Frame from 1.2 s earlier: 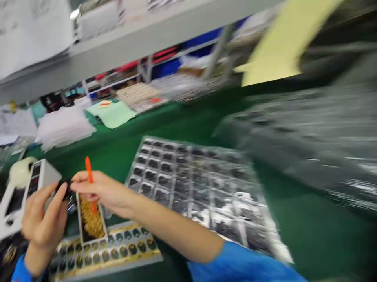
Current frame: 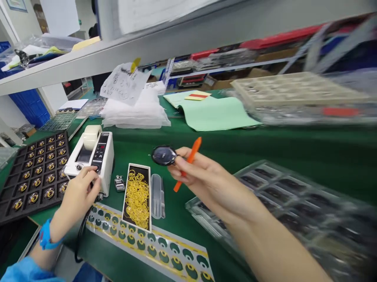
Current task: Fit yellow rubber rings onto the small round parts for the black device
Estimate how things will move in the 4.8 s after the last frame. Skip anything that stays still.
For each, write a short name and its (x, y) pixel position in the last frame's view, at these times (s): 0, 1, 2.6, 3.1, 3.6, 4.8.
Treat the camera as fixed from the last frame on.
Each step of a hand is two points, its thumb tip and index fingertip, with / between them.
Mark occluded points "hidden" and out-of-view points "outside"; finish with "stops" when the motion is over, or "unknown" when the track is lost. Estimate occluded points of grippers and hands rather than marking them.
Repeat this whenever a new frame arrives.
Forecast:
orange plastic pry stick: (188, 164) (177, 169) (181, 152) (185, 138) (229, 144) (174, 201)
black oval device housing: (164, 155) (155, 173) (161, 149) (174, 158) stops
left hand: (97, 179)/(99, 189) (147, 174)/(142, 187) (48, 176)/(54, 176) unknown
right hand: (173, 156)/(174, 161) (166, 170)/(167, 181) (162, 151)/(167, 153) (175, 142)/(179, 147) (209, 131)/(203, 154) (155, 188)/(140, 187)

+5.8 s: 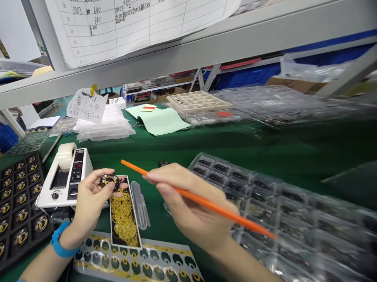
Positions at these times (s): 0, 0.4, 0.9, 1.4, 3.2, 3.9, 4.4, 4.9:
orange plastic pry stick: (197, 199) (197, 188) (135, 204) (147, 186) (373, 225) (144, 190) (153, 182) (160, 176)
black oval housing with yellow ring: (110, 183) (110, 188) (118, 189) (118, 180) (107, 178) (115, 184) (115, 180) (119, 182)
small grey disc component: hidden hidden hidden hidden hidden (125, 191) (126, 186) (131, 181)
left hand: (118, 181)/(114, 172) (118, 185)/(116, 183) (122, 196)/(124, 176) (119, 187)/(117, 171) (116, 177)/(111, 168) (129, 194)/(129, 198) (125, 190)/(131, 192) (126, 190)/(130, 179)
right hand: (154, 182)/(142, 183) (163, 176)/(149, 192) (129, 184)/(124, 187) (129, 190)/(132, 195) (357, 219)/outside (124, 192)/(123, 195) (130, 184)/(131, 193) (139, 181)/(139, 191)

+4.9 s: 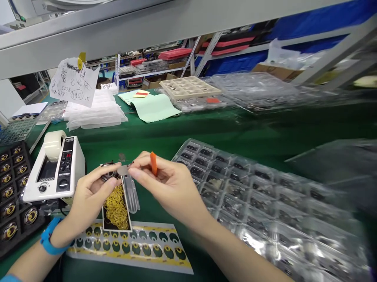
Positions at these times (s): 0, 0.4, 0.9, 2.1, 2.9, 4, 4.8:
orange plastic pry stick: (154, 164) (147, 168) (140, 171) (142, 196) (142, 207) (145, 200) (146, 191)
black oval housing with yellow ring: (110, 172) (118, 176) (118, 178) (106, 177) (115, 189) (113, 193) (113, 184)
small grey disc component: (123, 171) (121, 179) (118, 178) hidden hidden hidden hidden
left hand: (118, 180)/(122, 168) (118, 183)/(123, 164) (121, 185)/(126, 167) (109, 174)/(106, 177) (116, 187)/(119, 178) (119, 188)/(114, 187) (121, 182)/(116, 187)
right hand: (131, 170)/(132, 180) (128, 176)/(130, 184) (127, 173)/(129, 182) (131, 177)/(122, 177) (126, 188)/(120, 188) (124, 187)/(129, 197) (121, 184)/(140, 193)

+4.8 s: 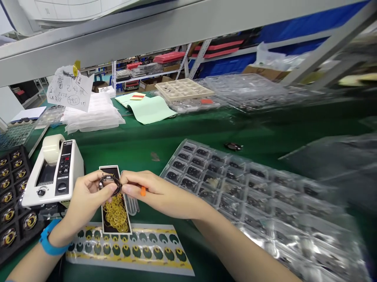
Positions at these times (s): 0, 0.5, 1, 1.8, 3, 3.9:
orange plastic pry stick: (143, 191) (142, 182) (147, 168) (151, 192) (162, 168) (171, 177)
black oval housing with yellow ring: (110, 185) (111, 182) (106, 176) (122, 194) (145, 172) (148, 197)
left hand: (118, 183)/(114, 189) (116, 179)/(115, 187) (110, 174)/(112, 180) (111, 214)/(116, 194) (76, 200)/(75, 222) (141, 204)/(134, 226)
right hand: (118, 185)/(138, 193) (116, 182)/(134, 195) (119, 170)/(132, 188) (121, 190)/(137, 207) (148, 166)/(153, 175) (158, 196)/(161, 197)

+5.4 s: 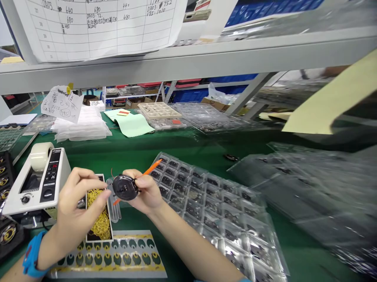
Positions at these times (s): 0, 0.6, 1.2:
orange plastic pry stick: (139, 179) (136, 184) (126, 186)
black oval housing with yellow ring: (125, 187) (113, 205) (104, 203)
left hand: (104, 187)/(107, 189) (125, 210)/(129, 191) (121, 207)/(123, 196)
right hand: (130, 182)/(134, 188) (119, 196)/(107, 199) (109, 196)/(96, 191)

